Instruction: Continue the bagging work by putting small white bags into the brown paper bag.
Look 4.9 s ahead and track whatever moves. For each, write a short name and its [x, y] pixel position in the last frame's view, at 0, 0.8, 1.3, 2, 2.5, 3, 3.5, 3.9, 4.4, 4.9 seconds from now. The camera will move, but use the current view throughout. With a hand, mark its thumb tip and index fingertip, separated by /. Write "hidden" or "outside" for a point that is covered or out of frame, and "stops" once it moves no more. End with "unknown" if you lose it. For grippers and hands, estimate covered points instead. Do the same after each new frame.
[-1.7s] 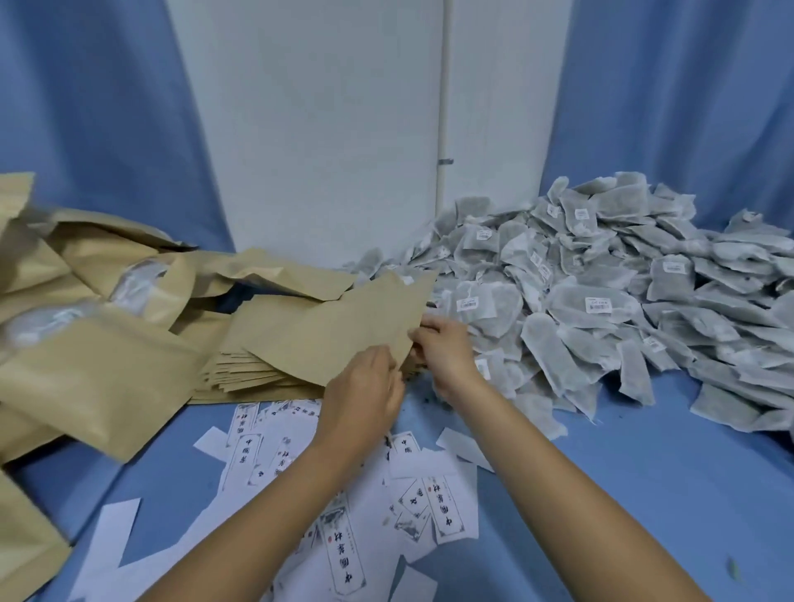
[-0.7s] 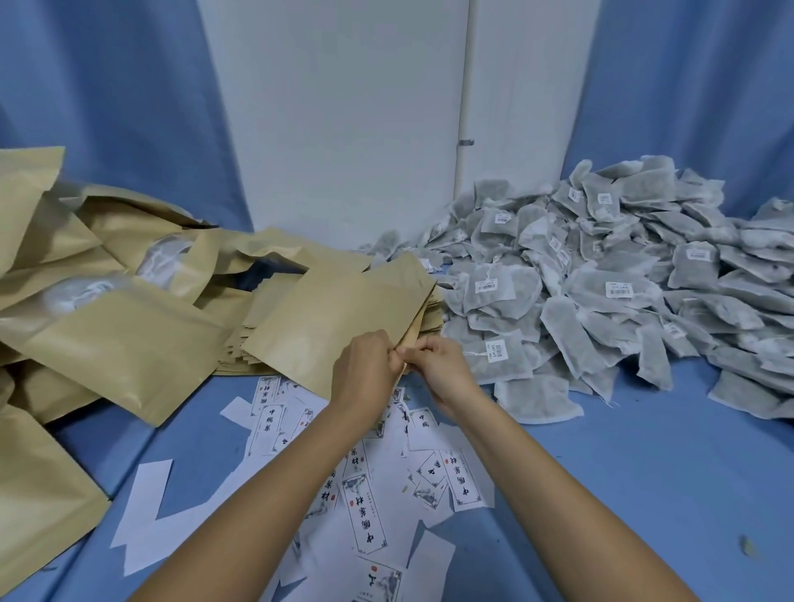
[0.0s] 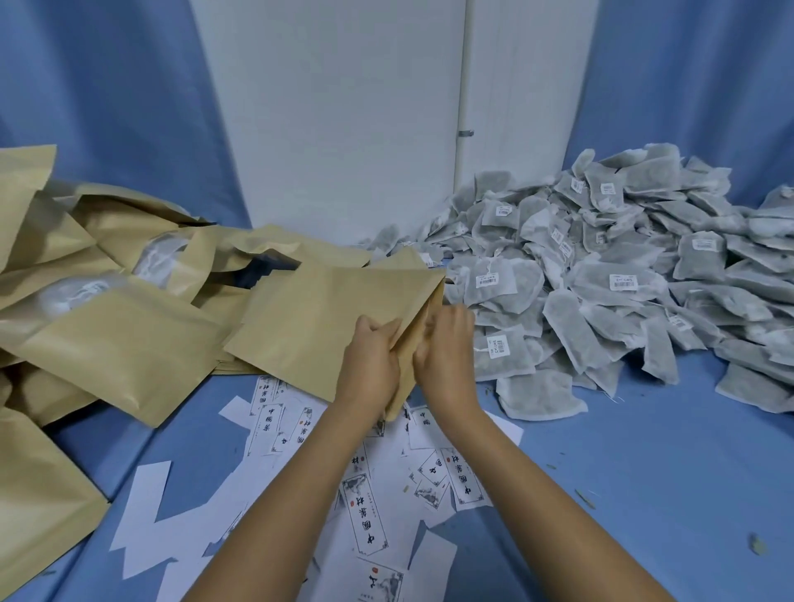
brown paper bag: [329, 325] [251, 292] [302, 264] [266, 322] [296, 335] [295, 356] [284, 340] [288, 339] [264, 339] [255, 342]
bunch of small white bags: [500, 351] [500, 351] [500, 351] [501, 347] [486, 312] [398, 313] hidden hidden hidden hidden
bunch of small white bags: hidden hidden hidden hidden hidden hidden [468, 309] [476, 312] [406, 341] [353, 322]
left hand: [385, 342]/[400, 318] [352, 344]/[404, 306] [276, 271]/[308, 246] [320, 291]/[338, 278] [352, 318]/[374, 317] [358, 311]/[377, 289] [339, 282]/[342, 282] [344, 295]/[354, 300] [349, 308]/[340, 273] [311, 307]/[316, 278]

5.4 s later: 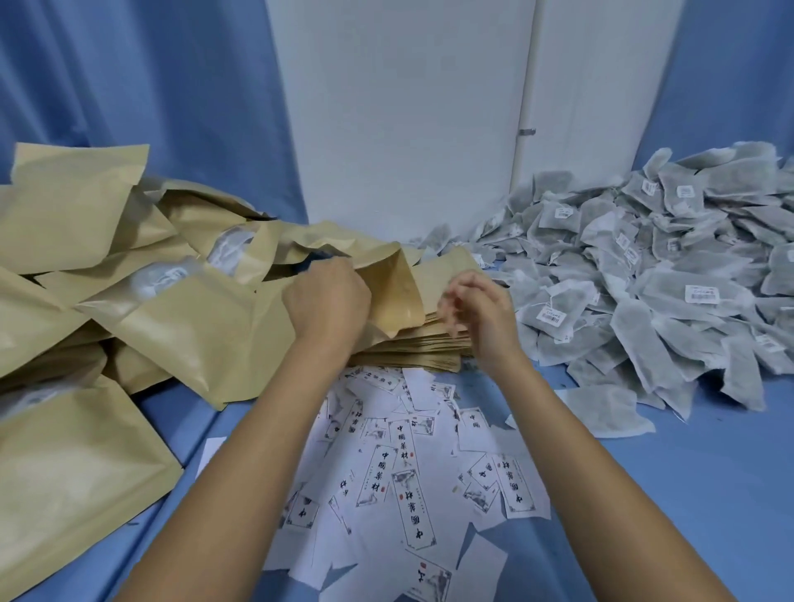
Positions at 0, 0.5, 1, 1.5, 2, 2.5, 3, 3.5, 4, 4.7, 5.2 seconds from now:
brown paper bag: [283, 329] [288, 336] [302, 339] [315, 336] [288, 349] [309, 341] [397, 272] [403, 311] [402, 312] [394, 310] [392, 308]
left hand: [334, 272]/[344, 266] [337, 271]/[340, 273] [351, 290]/[358, 294] [389, 303]/[388, 303] [364, 275]/[350, 278] [374, 280]/[377, 307] [400, 328]/[369, 337] [389, 358]/[387, 348] [411, 375]/[400, 358] [404, 374]/[393, 358] [405, 369]/[394, 356]
right hand: [443, 292]/[433, 298] [411, 411]/[422, 388] [434, 387]/[429, 385] [392, 326]/[381, 338] [387, 323]/[379, 320] [431, 282]/[393, 311] [464, 316]/[457, 313] [475, 338]/[476, 338] [460, 351]/[466, 362] [482, 342]/[482, 355] [459, 349]/[458, 354]

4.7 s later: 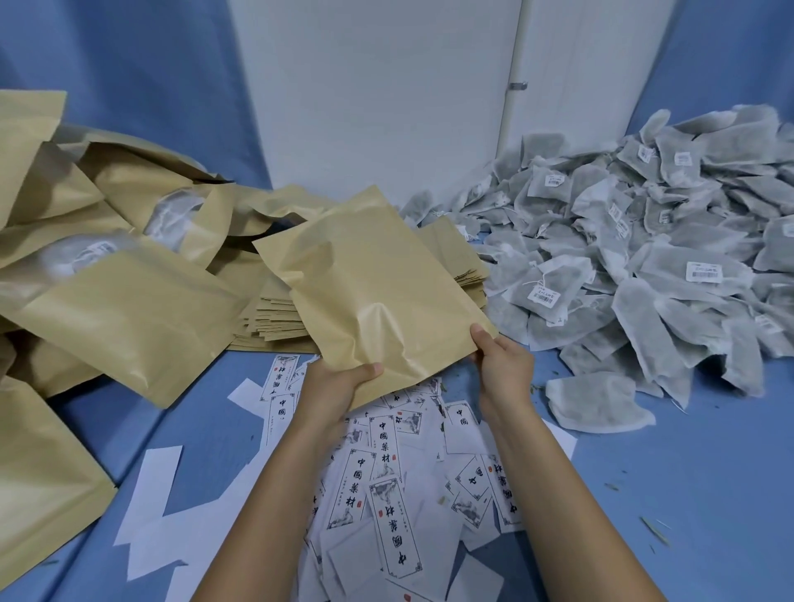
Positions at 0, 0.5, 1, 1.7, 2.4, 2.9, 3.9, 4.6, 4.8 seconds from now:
brown paper bag: [370, 292] [368, 289] [366, 287] [365, 286] [372, 269] [375, 265] [366, 284] [20, 254] outside
left hand: [382, 367]/[370, 349] [383, 361]/[371, 347] [385, 362]/[374, 351] [355, 335]/[368, 349] [363, 330]/[379, 334] [363, 331]/[380, 337] [354, 336]/[369, 346] [91, 294]/[107, 281] outside
right hand: [471, 328]/[471, 344] [445, 337]/[444, 341] [427, 348]/[438, 366] [402, 361]/[403, 370] [368, 381]/[372, 382] [365, 378]/[367, 360] [454, 336]/[450, 332] [258, 310]/[264, 296] [147, 280]/[151, 261]

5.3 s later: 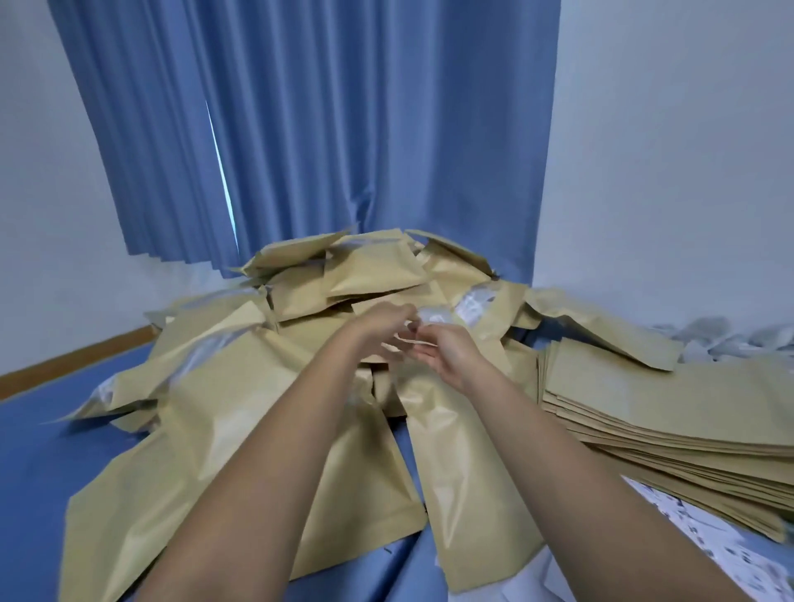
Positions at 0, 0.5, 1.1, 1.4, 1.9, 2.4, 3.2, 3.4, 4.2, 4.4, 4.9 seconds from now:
brown paper bag: [670, 395] [738, 403] [765, 465] outside outside outside outside outside outside outside outside
left hand: [416, 317]/[423, 328] [584, 384]/[589, 377] [747, 523]/[774, 516] outside outside outside outside outside outside outside outside
right hand: [416, 334]/[403, 328] [627, 420]/[652, 392] outside outside outside outside outside outside outside outside outside

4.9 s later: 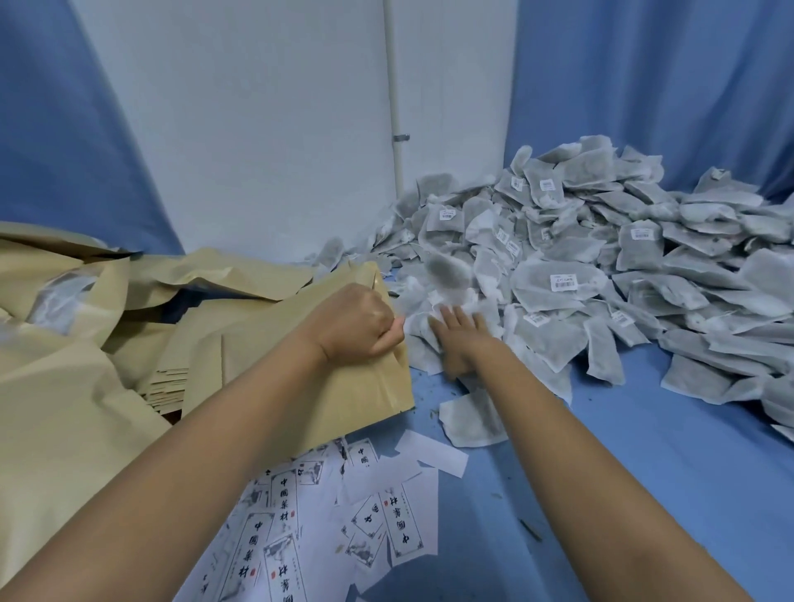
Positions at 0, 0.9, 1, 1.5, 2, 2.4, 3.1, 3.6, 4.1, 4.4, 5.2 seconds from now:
brown paper bag: [316, 379] [300, 399] [299, 393] [288, 393] [297, 399] [279, 396] [255, 401] [207, 415] [196, 420] [205, 419] [258, 416]
bunch of small white bags: [449, 317] [405, 329] [394, 348] hidden hidden hidden hidden hidden hidden hidden hidden
bunch of small white bags: hidden hidden hidden hidden [446, 330] [431, 311] [386, 308] hidden hidden hidden hidden
white paper label: hidden hidden hidden hidden hidden hidden hidden [312, 459] [310, 447] [357, 326] hidden
left hand: [400, 311]/[364, 333] [359, 290]/[344, 324] [342, 279]/[333, 317] [351, 293]/[335, 322] [384, 311]/[359, 339] [363, 303]/[339, 333] [368, 306]/[348, 338] [270, 284]/[256, 323] [259, 292]/[248, 332] [271, 304]/[255, 339] [315, 295]/[304, 333]
right hand: [450, 363]/[434, 313] [395, 329]/[389, 326] [384, 355]/[380, 353] [381, 332]/[366, 325] [430, 321]/[441, 328] [442, 301]/[433, 281] [345, 342]/[338, 349] [295, 480]/[296, 453] [323, 416]/[325, 420] [383, 320]/[384, 322] [337, 310]/[318, 332]

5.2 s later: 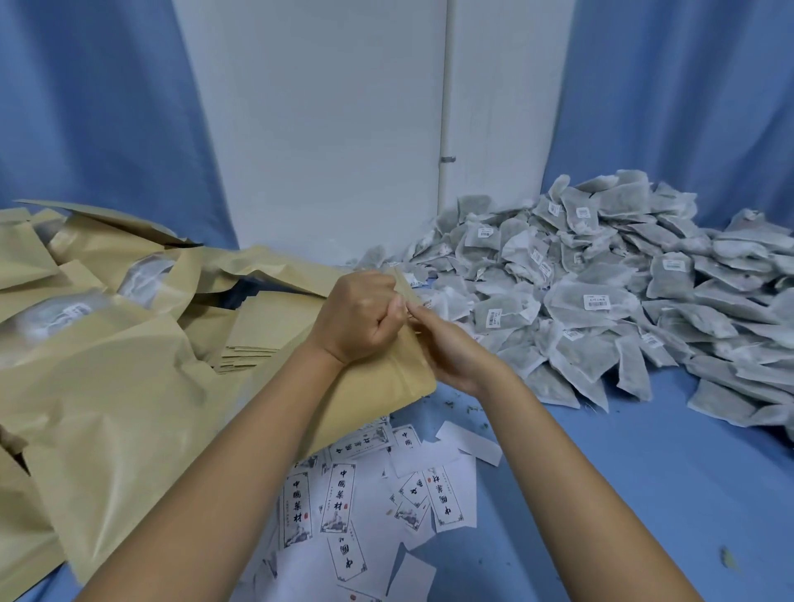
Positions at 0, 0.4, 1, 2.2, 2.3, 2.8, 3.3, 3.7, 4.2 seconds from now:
brown paper bag: [335, 385] [314, 343] [364, 322] stops
left hand: [399, 285]/[383, 317] [437, 361]/[431, 364] [365, 365]/[358, 367] [367, 385]/[351, 369] [365, 383]/[349, 367] [366, 384]/[350, 369] [368, 384]/[355, 370] [368, 381]/[356, 368] [336, 360]/[351, 359]
right hand: [403, 303]/[384, 321] [402, 307]/[398, 319] [428, 346]/[423, 338] [442, 348]/[443, 358] [430, 350]/[444, 367] [417, 360]/[427, 378] [394, 375]/[397, 383] [382, 380]/[390, 390] [359, 392]/[390, 413]

